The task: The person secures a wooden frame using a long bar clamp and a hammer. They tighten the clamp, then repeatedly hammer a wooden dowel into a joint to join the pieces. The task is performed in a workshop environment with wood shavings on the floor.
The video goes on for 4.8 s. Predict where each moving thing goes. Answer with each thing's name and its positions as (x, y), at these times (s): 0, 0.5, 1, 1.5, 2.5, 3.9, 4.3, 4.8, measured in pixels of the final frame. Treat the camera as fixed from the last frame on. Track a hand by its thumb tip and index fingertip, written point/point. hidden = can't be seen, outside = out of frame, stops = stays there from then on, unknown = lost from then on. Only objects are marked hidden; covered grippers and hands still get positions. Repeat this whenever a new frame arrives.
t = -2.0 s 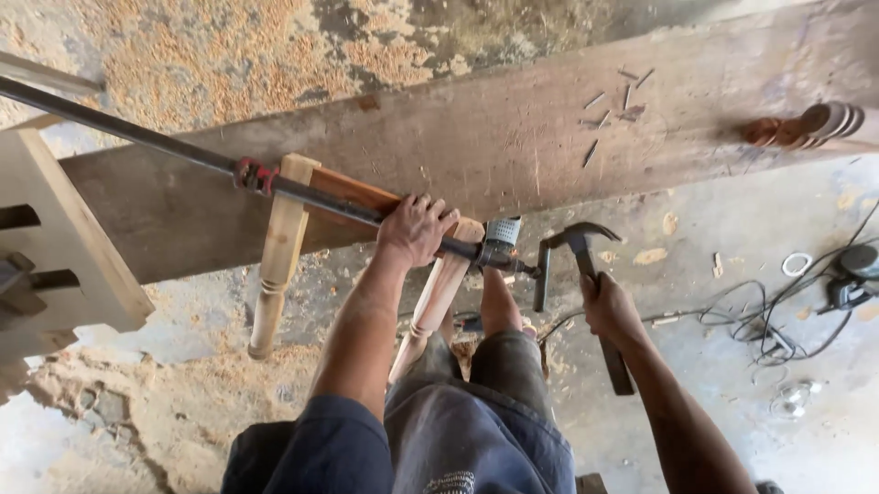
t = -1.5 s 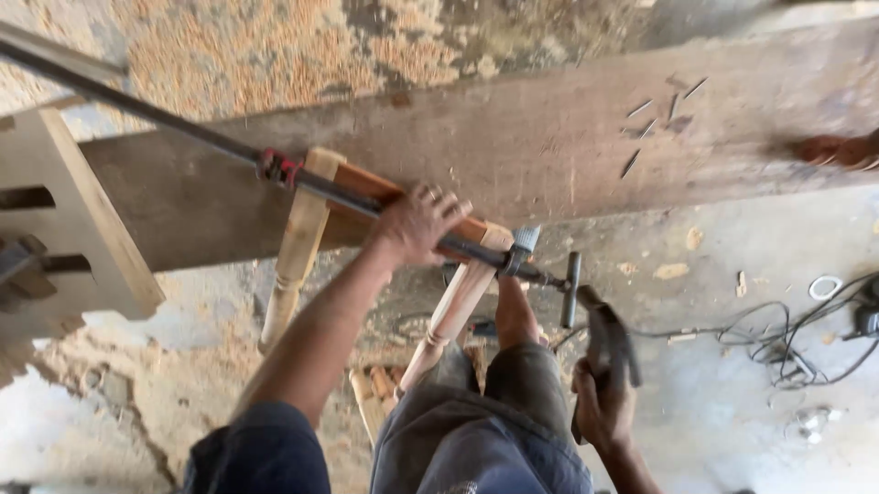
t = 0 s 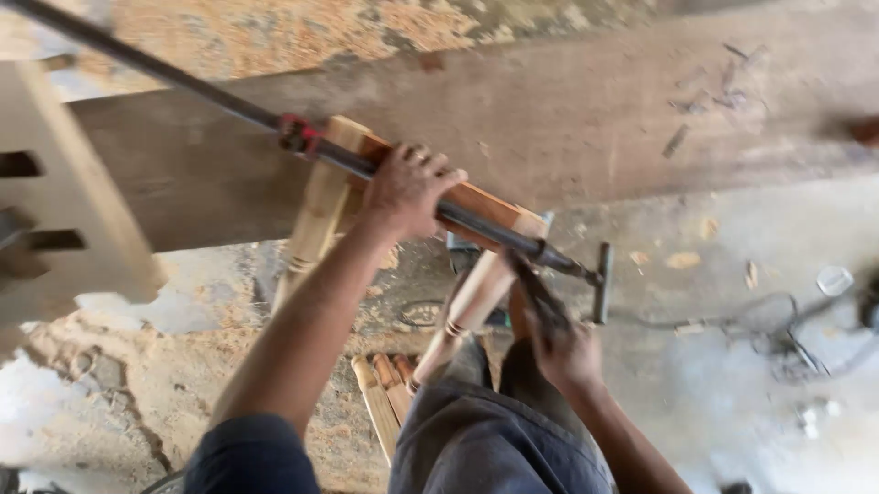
claw hammer: (545, 309) (628, 273) (592, 313) (579, 278) (535, 265) (676, 263) (662, 241) (627, 243)
long bar clamp with red jaw: (319, 147) (334, 147) (334, 154) (373, 184) (405, 194) (338, 145) (343, 143) (344, 140)
wooden frame with two turned legs: (412, 195) (415, 193) (409, 203) (406, 221) (413, 209) (423, 186) stops
left hand: (445, 241)/(460, 173) (437, 223)/(458, 172) (444, 202)/(430, 209) (415, 227)/(419, 234) (384, 225)/(415, 224) (430, 180)/(419, 204) (439, 186)/(411, 213) (434, 188)/(400, 212)
right hand: (534, 317)/(544, 303) (597, 273)/(619, 288) (558, 317)/(586, 314) (574, 283)/(569, 286) (518, 280)/(506, 266) (650, 287)/(663, 268) (637, 266)/(657, 262) (604, 259)/(614, 259)

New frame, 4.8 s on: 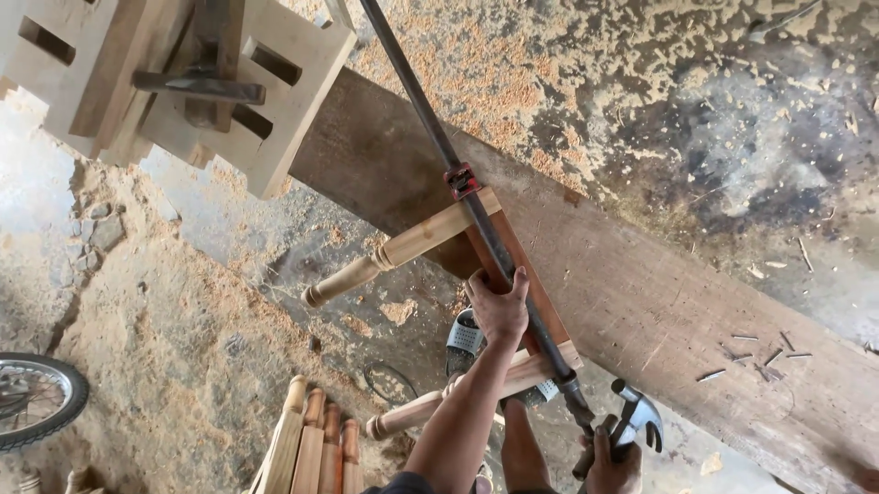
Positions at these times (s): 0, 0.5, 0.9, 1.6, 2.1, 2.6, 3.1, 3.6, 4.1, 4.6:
claw hammer: (628, 428) (618, 423) (665, 479) outside outside (684, 439) (568, 341) (547, 292) (537, 272) (496, 231)
long bar clamp with red jaw: (471, 200) (466, 196) (479, 200) (422, 227) stops
small metal nail: (710, 375) (710, 375) (710, 375) hidden hidden (483, 269) (447, 208) stops
left hand: (524, 269)/(482, 270) (518, 264)/(478, 265) (597, 333)/(578, 311) (709, 385)/(691, 372) (705, 381)/(698, 367) (485, 267)/(485, 262) (447, 209)/(443, 203) (442, 210)/(446, 207) (441, 212)/(441, 212) (447, 215)/(448, 208)
right hand: (601, 428)/(608, 435) (598, 425)/(601, 441) (644, 475)/(652, 493) outside outside (658, 473)/(671, 466) (556, 376)/(566, 359) (544, 337)/(540, 329) (533, 314)/(534, 306) (492, 279)/(498, 264)

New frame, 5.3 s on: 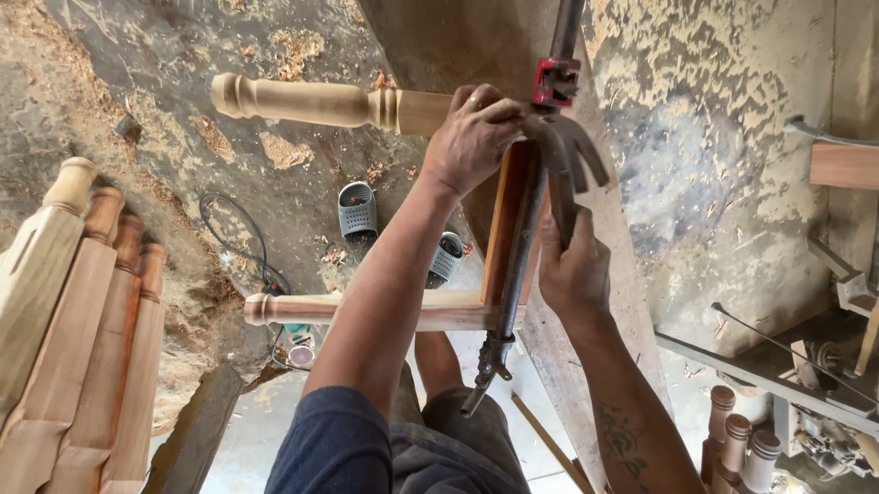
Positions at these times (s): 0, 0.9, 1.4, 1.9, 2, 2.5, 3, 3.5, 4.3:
claw hammer: (562, 176) (567, 174) (566, 175) (642, 204) (638, 200) (602, 184) (592, 181) (611, 190) (580, 167)
left hand: (514, 137)/(526, 131) (485, 91)/(472, 88) (484, 93)/(472, 90) (498, 135)/(496, 134) (505, 132)/(502, 132) (527, 139)/(525, 131) (522, 135)/(524, 128) (456, 67)/(442, 81) (449, 70)/(437, 79)
right hand: (551, 219)/(564, 217) (560, 218)/(575, 214) (557, 211)/(568, 210) (603, 248)/(608, 243) (600, 249)/(602, 244) (574, 231)/(582, 228) (582, 232)/(566, 231) (598, 241)/(575, 243) (573, 209)/(589, 205)

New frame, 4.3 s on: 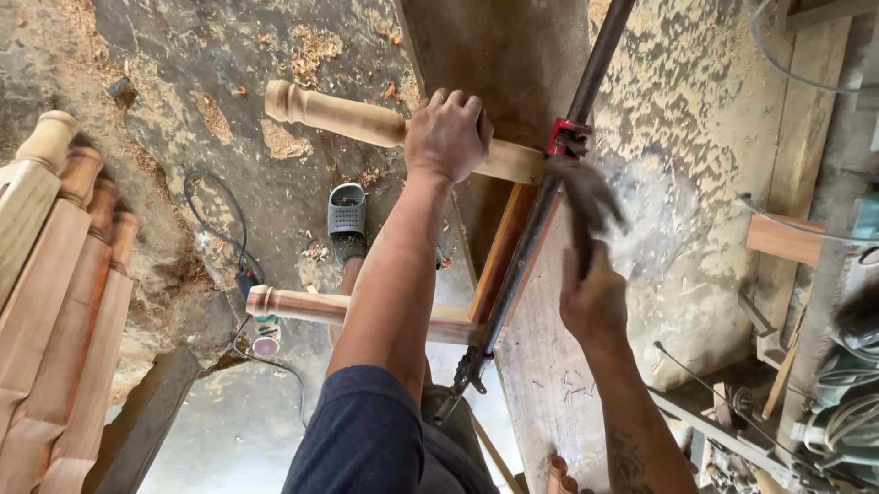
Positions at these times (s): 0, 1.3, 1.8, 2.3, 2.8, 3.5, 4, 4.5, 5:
claw hammer: (582, 220) (571, 222) (574, 216) (571, 212) (573, 216) (626, 262) (596, 264) (606, 271) (608, 268)
left hand: (485, 117)/(471, 121) (484, 121)/(469, 121) (483, 123)/(472, 119) (481, 131)/(473, 114) (478, 129)/(473, 114) (477, 129)/(474, 106) stops
right hand: (573, 254)/(584, 252) (561, 252)/(569, 257) (561, 253)/(567, 258) (559, 254)/(567, 256) (560, 256)/(566, 259) (573, 267)/(573, 270) (567, 267)/(580, 250) (571, 269)/(577, 261) (568, 266)/(573, 255)

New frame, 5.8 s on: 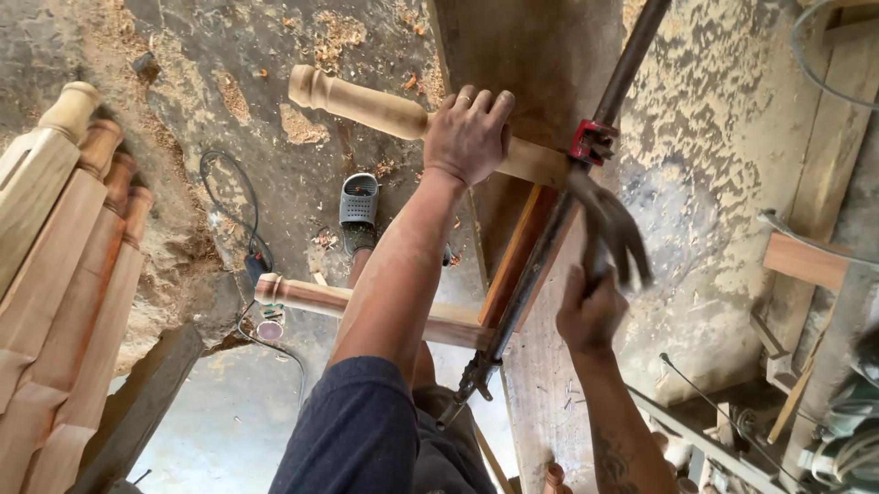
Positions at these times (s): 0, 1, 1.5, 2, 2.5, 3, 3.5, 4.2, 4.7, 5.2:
claw hammer: (602, 233) (587, 253) (522, 384) (507, 403) (526, 451) (554, 437) (592, 359) (627, 297) (628, 241) (620, 237)
wooden frame with two turned legs: (519, 252) (520, 245) (492, 240) (528, 249) stops
small metal nail: hidden hidden hidden (580, 413) (564, 386) hidden hidden hidden hidden hidden
left hand: (504, 127)/(507, 99) (504, 123)/(510, 105) (511, 127)/(521, 117) (582, 403)/(581, 393) (553, 392)/(549, 384) (611, 323)/(615, 317) (623, 201)/(626, 197) (609, 195)/(613, 190) stops
right hand: (577, 269)/(583, 269) (563, 282)/(565, 295) (490, 392)/(506, 412) (487, 406)/(491, 414) (505, 442)/(496, 457) (520, 434)/(515, 453) (545, 365)/(551, 381) (595, 310)/(592, 321) (612, 270)/(606, 279) (601, 269)/(595, 278)

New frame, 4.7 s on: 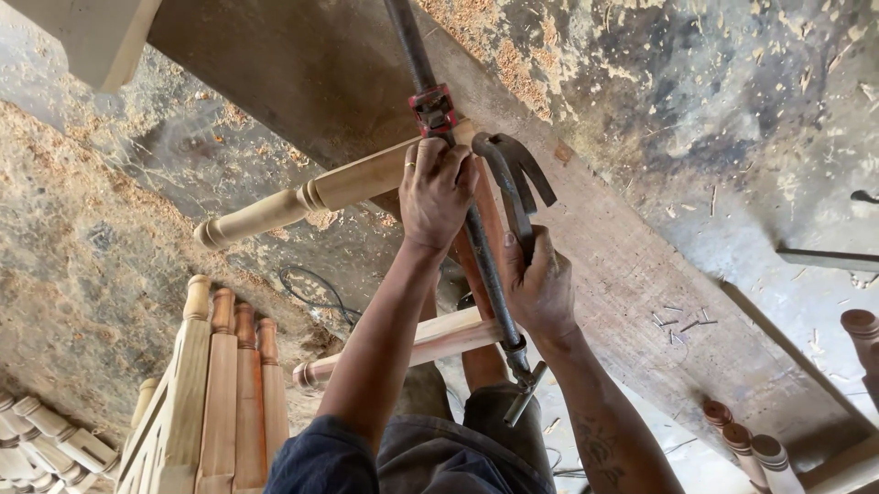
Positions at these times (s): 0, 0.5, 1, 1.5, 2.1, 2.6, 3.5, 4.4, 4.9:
claw hammer: (512, 195) (511, 191) (531, 199) (547, 196) (531, 206) (510, 199) (507, 202) (498, 192) (506, 195)
left hand: (470, 162)/(463, 151) (467, 160)/(460, 150) (463, 161)/(459, 150) (398, 136)/(398, 129) (471, 166)/(457, 148) (465, 161)/(456, 157) (418, 148)/(404, 142) (416, 141)/(401, 135) (413, 140)/(399, 136)
right hand: (508, 237)/(517, 245) (507, 238)/(516, 245) (514, 243)/(519, 251) (529, 256)/(519, 253) (515, 252)/(508, 265) (508, 253)/(510, 254) (504, 253)/(505, 264) (500, 243)/(505, 255) (501, 249)/(504, 257)

